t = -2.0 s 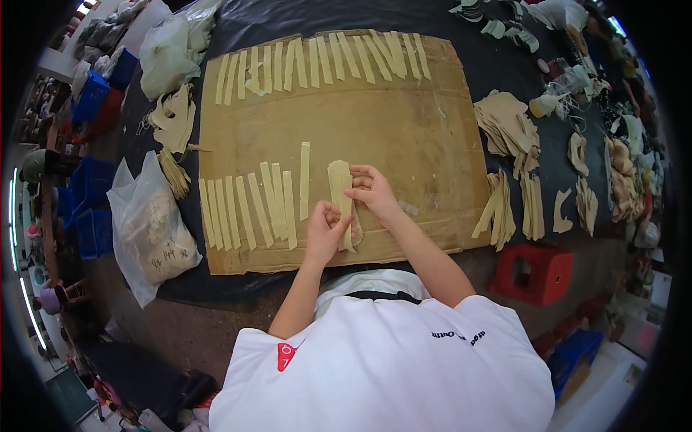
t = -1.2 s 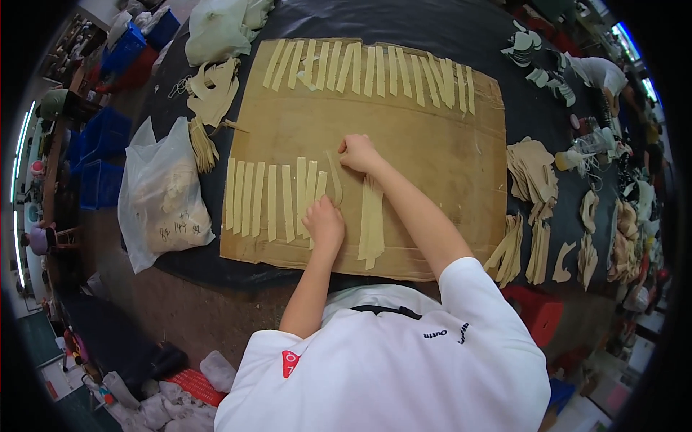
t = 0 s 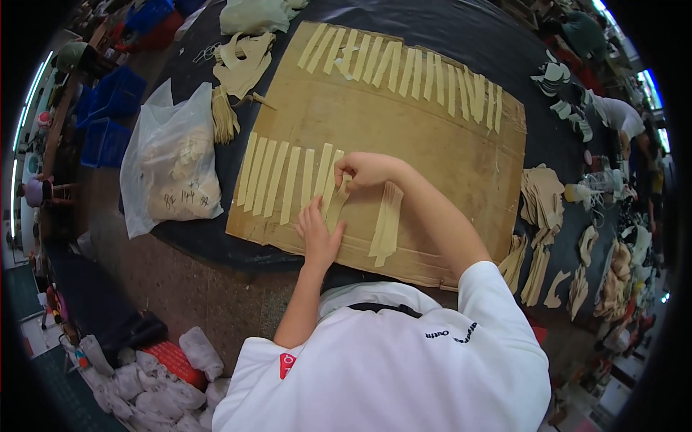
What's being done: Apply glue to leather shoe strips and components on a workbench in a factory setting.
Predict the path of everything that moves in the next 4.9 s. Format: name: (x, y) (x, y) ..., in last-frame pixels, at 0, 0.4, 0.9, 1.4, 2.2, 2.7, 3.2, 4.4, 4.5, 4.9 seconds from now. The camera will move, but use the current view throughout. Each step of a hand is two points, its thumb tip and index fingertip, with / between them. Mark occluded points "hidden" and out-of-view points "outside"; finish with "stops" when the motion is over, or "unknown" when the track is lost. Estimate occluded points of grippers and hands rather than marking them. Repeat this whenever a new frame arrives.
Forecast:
bunch of beige leather strips: (336, 202) (332, 188) (327, 190) (330, 184) (314, 188) (298, 186) (283, 189) (265, 181) stops
left hand: (336, 217)/(320, 200) (329, 211)/(324, 205) (331, 205)/(320, 190) (322, 215)/(314, 214) (310, 218)/(300, 211) (296, 213)/(282, 208) (281, 216)/(264, 208) (266, 206)/(257, 208) (261, 205)/(252, 207) (261, 201)/(253, 201)
right hand: (349, 188)/(345, 182) (343, 167)/(340, 158) (339, 175)/(339, 169) (341, 158)/(341, 148) (317, 161)/(315, 153) (301, 155)/(296, 143) (290, 162)/(285, 149) (273, 156)/(273, 146) (270, 152)/(270, 143) (268, 152)/(269, 139)

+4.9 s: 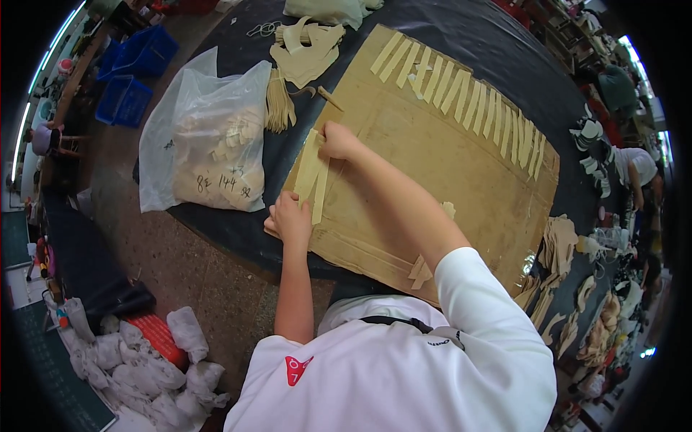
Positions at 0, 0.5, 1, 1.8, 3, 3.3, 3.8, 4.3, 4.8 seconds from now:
bundle of beige leather strips: (422, 268) (422, 268) (422, 268) (422, 268) (416, 242) (420, 244) (469, 265) (515, 290) (512, 294)
bunch of beige leather strips: (311, 178) (306, 176) (313, 168) (439, 244) (418, 229) (424, 233) (473, 256) (518, 285) (514, 291)
left hand: (305, 202)/(295, 200) (302, 200)/(286, 193) (313, 184)/(301, 175) (430, 261)/(430, 257) (415, 225)/(410, 216) (426, 233)/(426, 229) (472, 249)/(463, 237) (515, 283)/(501, 272) (505, 297)/(488, 287)
right hand: (320, 152)/(322, 138) (313, 150)/(309, 132) (315, 147)/(313, 128) (450, 223)/(451, 208) (416, 234)/(432, 227) (416, 240)/(432, 231) (468, 264)/(473, 251) (517, 297)/(523, 287) (510, 310)/(522, 299)

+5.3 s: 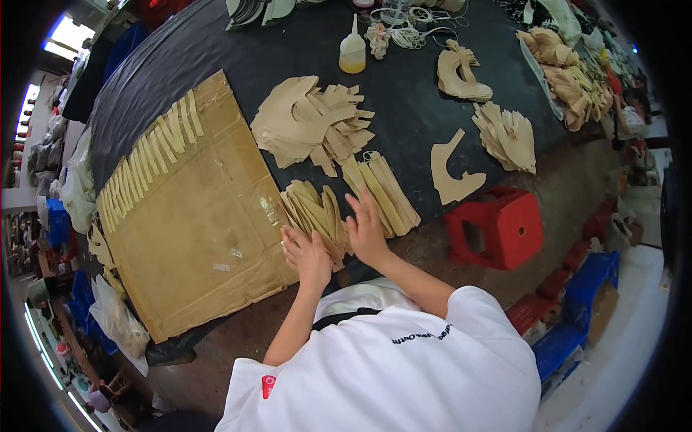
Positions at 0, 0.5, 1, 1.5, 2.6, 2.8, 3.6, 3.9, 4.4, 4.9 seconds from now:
beige leather strip: (195, 113) (195, 113) (195, 113) (189, 116) (448, 177) (456, 161) (450, 153) stops
left hand: (314, 232)/(288, 225) (355, 229)/(339, 208) (298, 247)/(290, 232) (249, 244)/(243, 232) (440, 192)/(445, 186) (457, 184)/(458, 183) (452, 173)/(447, 175) (452, 172)/(447, 175) (454, 171)/(449, 173) (447, 160)/(436, 153)
right hand: (350, 219)/(350, 196) (370, 162)/(370, 151) (214, 146)/(214, 139) (197, 150)/(198, 148) (439, 146)/(433, 142) (446, 134)/(443, 131) (472, 194)/(471, 181) (469, 196)/(469, 180) (464, 196)/(465, 179) (457, 190)/(459, 177)

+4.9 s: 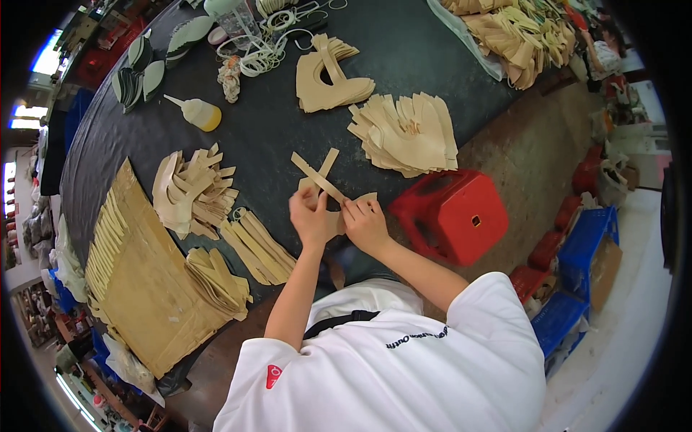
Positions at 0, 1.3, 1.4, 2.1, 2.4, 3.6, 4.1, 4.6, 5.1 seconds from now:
plastic glue bottle: (201, 114) (201, 114) (201, 114) (201, 114) (201, 114) (157, 170) (187, 279) (224, 269) (281, 244)
curved beige leather piece: (327, 205) (311, 64) (310, 57) (318, 86) stops
beige leather strip: (321, 181) (334, 39) (332, 30) (329, 64) stops
left hand: (324, 191)/(309, 187) (301, 49)/(306, 38) (302, 41)/(306, 31) (305, 89)/(295, 79) (320, 115)/(310, 106) (199, 301)/(198, 292) (172, 285)/(179, 279) (229, 251)/(246, 240) (270, 241)/(285, 254)
right hand: (348, 217)/(346, 203) (340, 84)/(328, 66) (343, 78)/(330, 64) (362, 98)/(364, 97) (405, 122)/(407, 108) (167, 193)/(154, 164) (189, 308)/(176, 258) (199, 289)/(230, 229) (253, 256)/(291, 205)

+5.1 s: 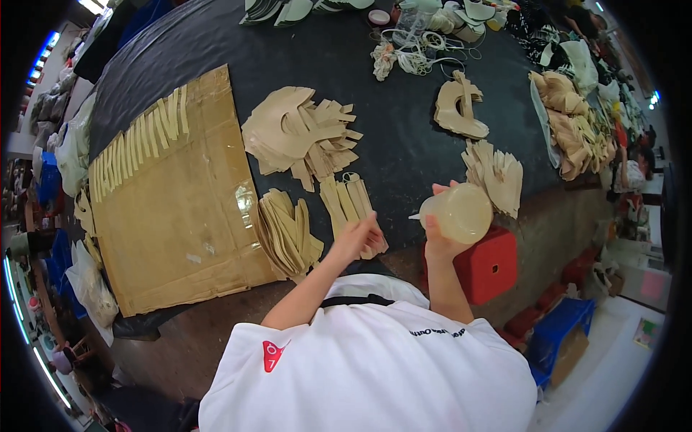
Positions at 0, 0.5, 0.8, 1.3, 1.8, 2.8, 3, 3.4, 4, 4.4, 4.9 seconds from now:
plastic glue bottle: (456, 214) (452, 208) (436, 208) (410, 187) (365, 186) (359, 145) (361, 137) (401, 101) (437, 54) (428, 51) (413, 62)
beige leather strip: hidden hidden (337, 213) (331, 226) (270, 243) (135, 184) (147, 127) (207, 138) (275, 179) (266, 220) (246, 234)
left hand: (374, 214)/(376, 232) (341, 211)/(330, 210) (348, 213)/(338, 211) (331, 228)/(332, 227) (261, 236)/(259, 216) (111, 161)/(129, 160) (149, 121)/(164, 121) (196, 99)/(210, 97) (270, 149)/(278, 152) (281, 191)/(284, 192) (266, 201)/(271, 201)
right hand: (421, 215)/(476, 188) (418, 213)/(468, 183) (405, 215)/(449, 182) (422, 174)/(395, 172) (371, 170)/(351, 173) (333, 170)/(351, 126) (335, 160)/(353, 117) (399, 97)/(404, 72) (468, 34)/(443, 20) (466, 34)/(440, 15) (443, 44)/(423, 20)

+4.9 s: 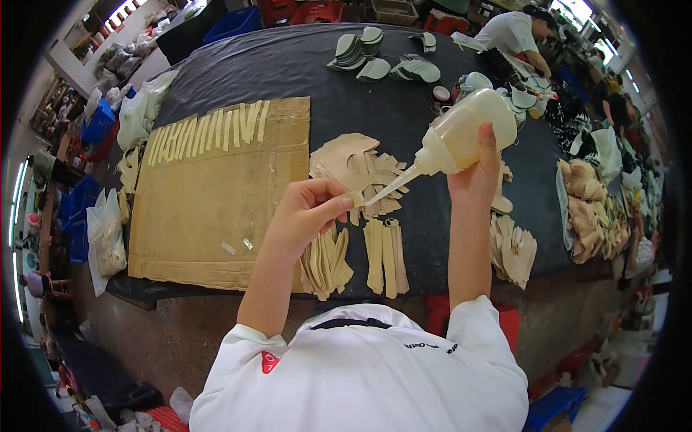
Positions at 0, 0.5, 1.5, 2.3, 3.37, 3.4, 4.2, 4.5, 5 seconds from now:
plastic glue bottle: (465, 134) (447, 128) (358, 140) (381, 202) (459, 237) (458, 236) (453, 242) (446, 244) (409, 241)
beige leather strip: (350, 201) (327, 194) (249, 178) (275, 139) (275, 121) stops
left hand: (350, 198)/(352, 201) (327, 195)/(328, 197) (249, 178)/(255, 180) (276, 115)/(272, 116) (378, 252)/(377, 242) (379, 253)/(378, 243) (376, 242)/(375, 234) (377, 242)/(377, 236) (362, 238)/(360, 238)
right hand: (486, 124)/(476, 106) (473, 120)/(457, 102) (371, 123)/(356, 118) (396, 187)/(382, 191) (484, 227)/(456, 223) (483, 227)/(455, 223) (477, 229)/(448, 229) (469, 230)/(441, 231) (427, 223)/(394, 229)

